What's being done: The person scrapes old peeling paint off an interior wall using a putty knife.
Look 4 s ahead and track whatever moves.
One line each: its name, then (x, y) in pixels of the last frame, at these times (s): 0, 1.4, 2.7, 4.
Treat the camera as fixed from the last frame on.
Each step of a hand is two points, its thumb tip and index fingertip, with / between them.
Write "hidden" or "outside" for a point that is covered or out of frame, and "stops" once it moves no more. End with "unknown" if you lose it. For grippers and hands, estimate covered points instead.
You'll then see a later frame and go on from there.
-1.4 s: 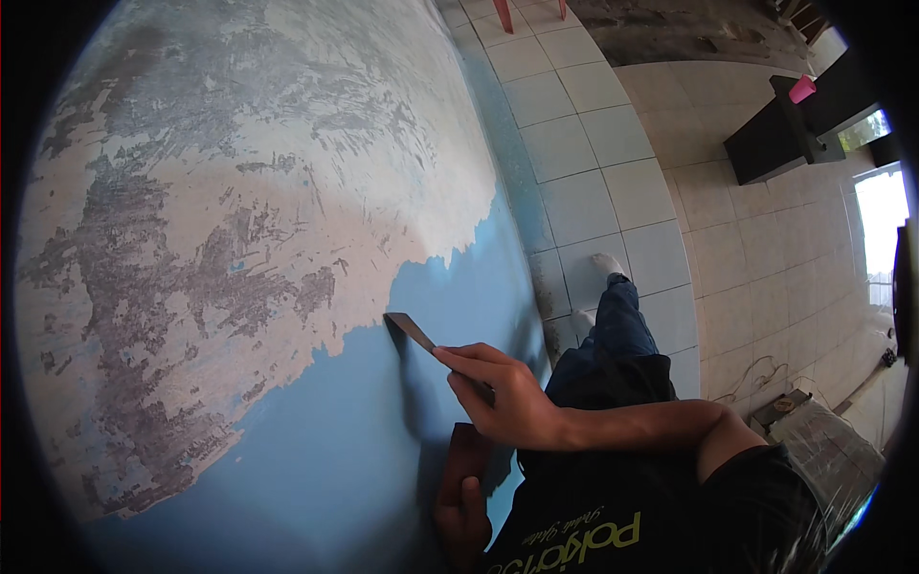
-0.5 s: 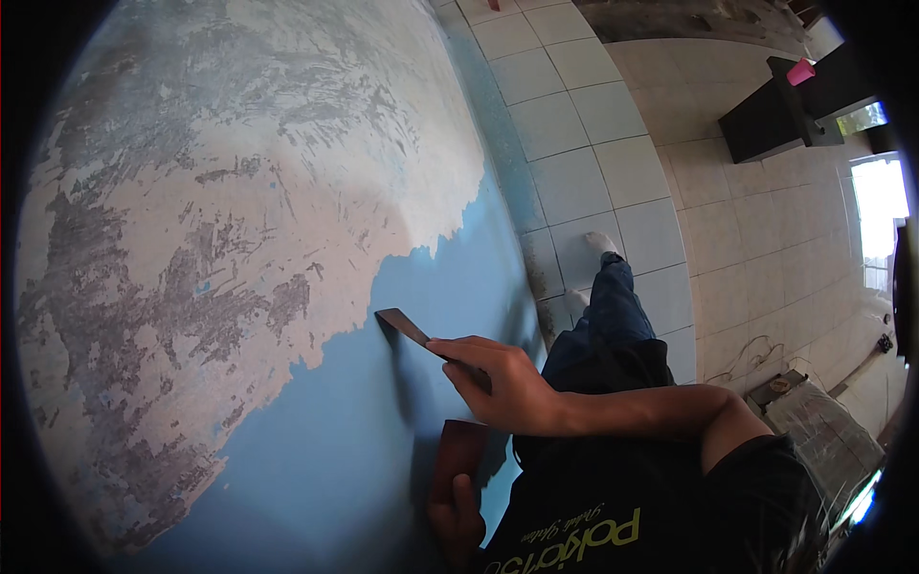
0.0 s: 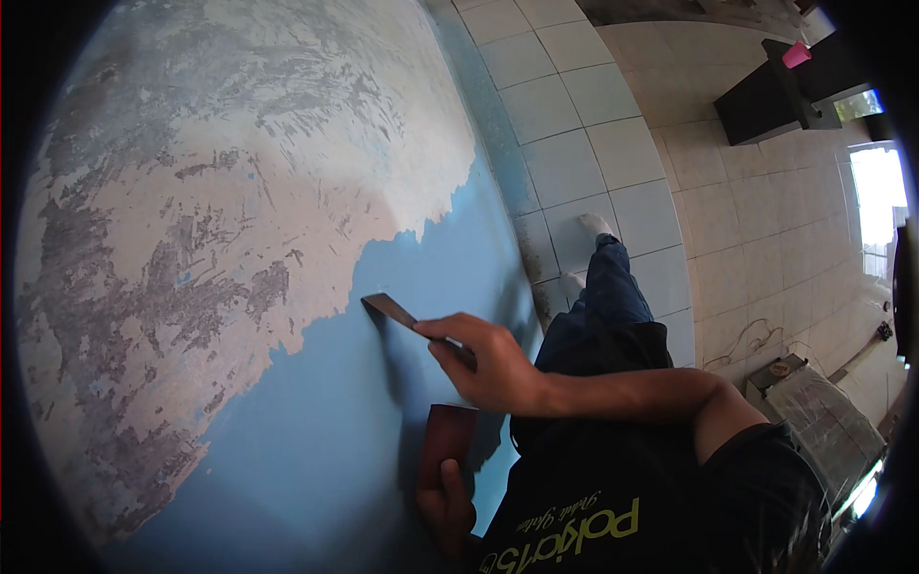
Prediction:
metal putty knife: (414, 326) (414, 282) (416, 312) (412, 339)
right hand: (436, 354)/(418, 330) (434, 315)/(423, 296) (434, 330)/(421, 309) (431, 347)/(414, 327)

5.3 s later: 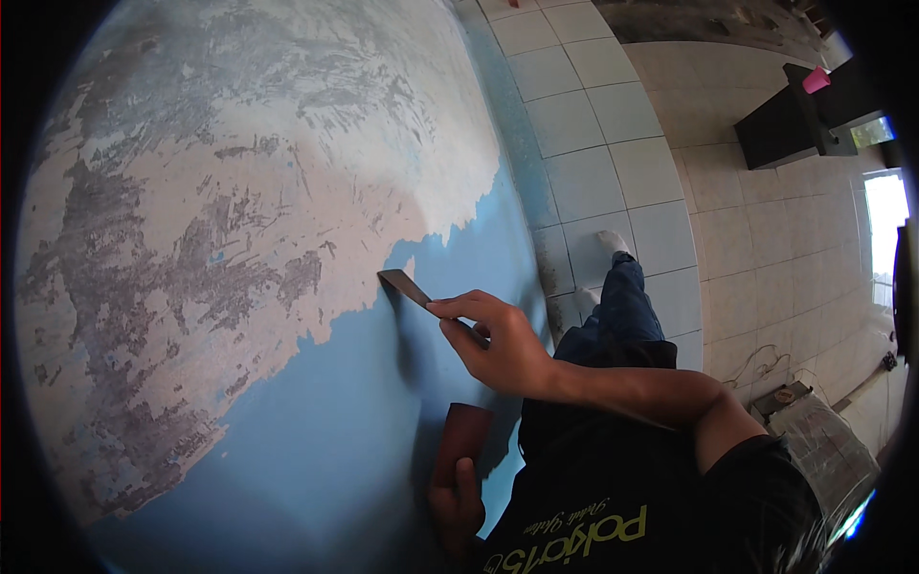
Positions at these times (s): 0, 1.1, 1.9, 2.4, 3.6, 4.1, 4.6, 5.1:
metal putty knife: (428, 303) (429, 342) (423, 320) (422, 311) (426, 327) (428, 356) (424, 343) (422, 320)
right hand: (449, 334)/(435, 315) (448, 355)/(430, 335) (445, 348)/(429, 326) (444, 345)/(426, 325) (449, 356)/(432, 335) (450, 372)/(432, 354) (447, 364)/(430, 344) (445, 349)/(428, 331)

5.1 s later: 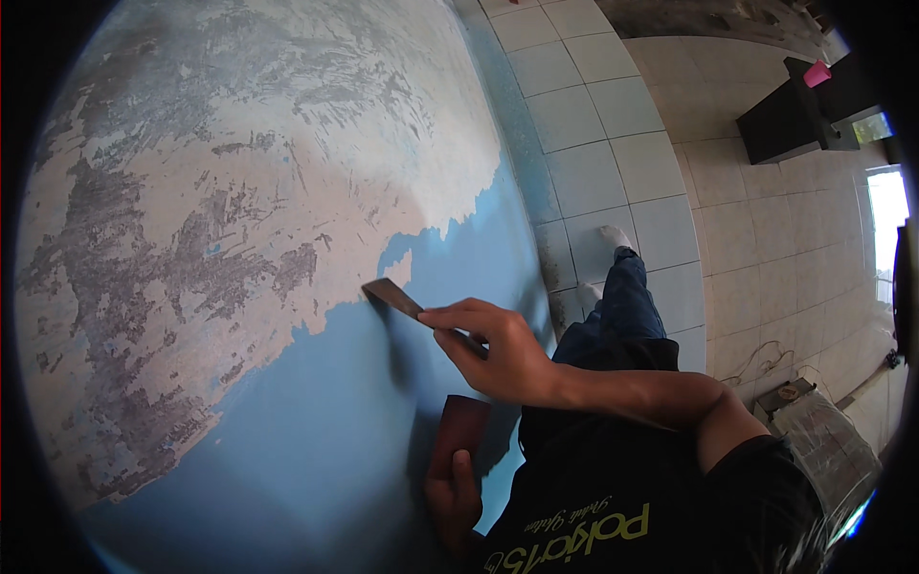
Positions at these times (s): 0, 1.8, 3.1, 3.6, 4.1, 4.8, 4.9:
metal putty knife: (419, 313) (422, 345) (417, 332) (418, 324) (421, 330) (414, 320) (418, 338)
right hand: (442, 342)/(426, 324) (443, 352)/(425, 330) (441, 364)/(423, 342) (445, 363)/(425, 342) (444, 351)/(425, 329) (438, 345)/(419, 323) (440, 358)/(419, 336)

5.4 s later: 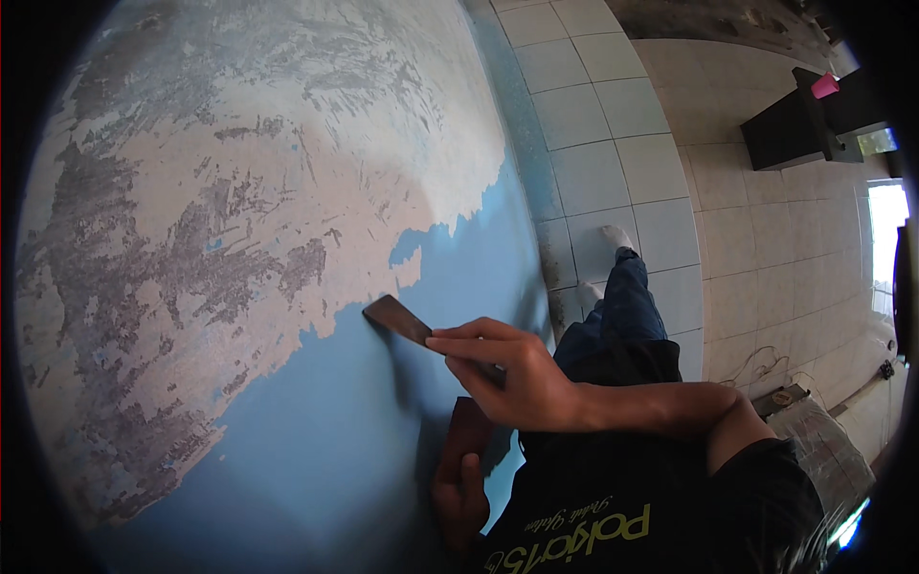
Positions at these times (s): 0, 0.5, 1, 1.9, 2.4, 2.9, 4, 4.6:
metal putty knife: (427, 336) (431, 309) (430, 296) (423, 299) (423, 285) (419, 274) (417, 292) (418, 303)
right hand: (453, 358)/(430, 335) (453, 337)/(435, 317) (453, 324)/(437, 304) (445, 324)/(427, 301) (443, 313)/(428, 290) (440, 307)/(426, 286) (436, 315)/(424, 293) (440, 315)/(430, 293)

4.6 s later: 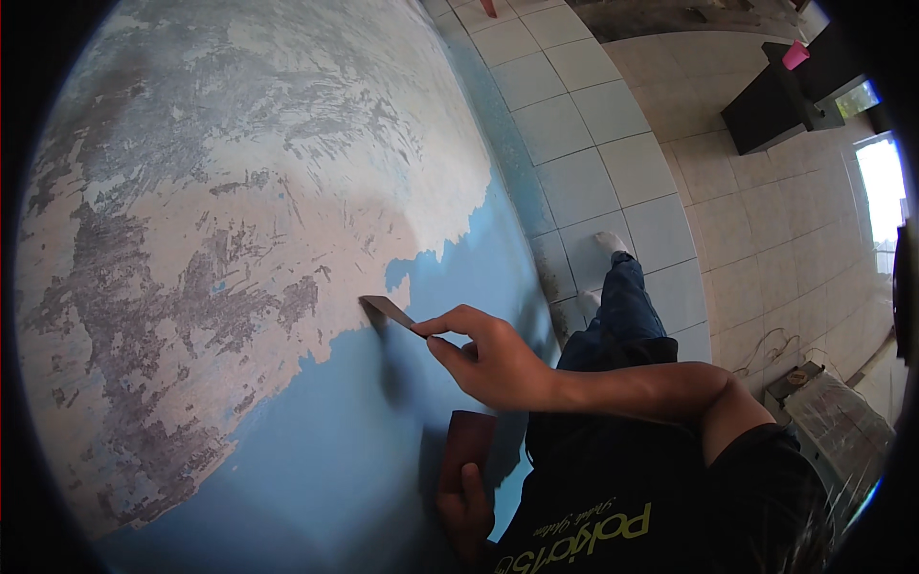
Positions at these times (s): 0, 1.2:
metal putty knife: (411, 324) (413, 288)
right hand: (431, 333)/(421, 315) (429, 310)/(420, 296)

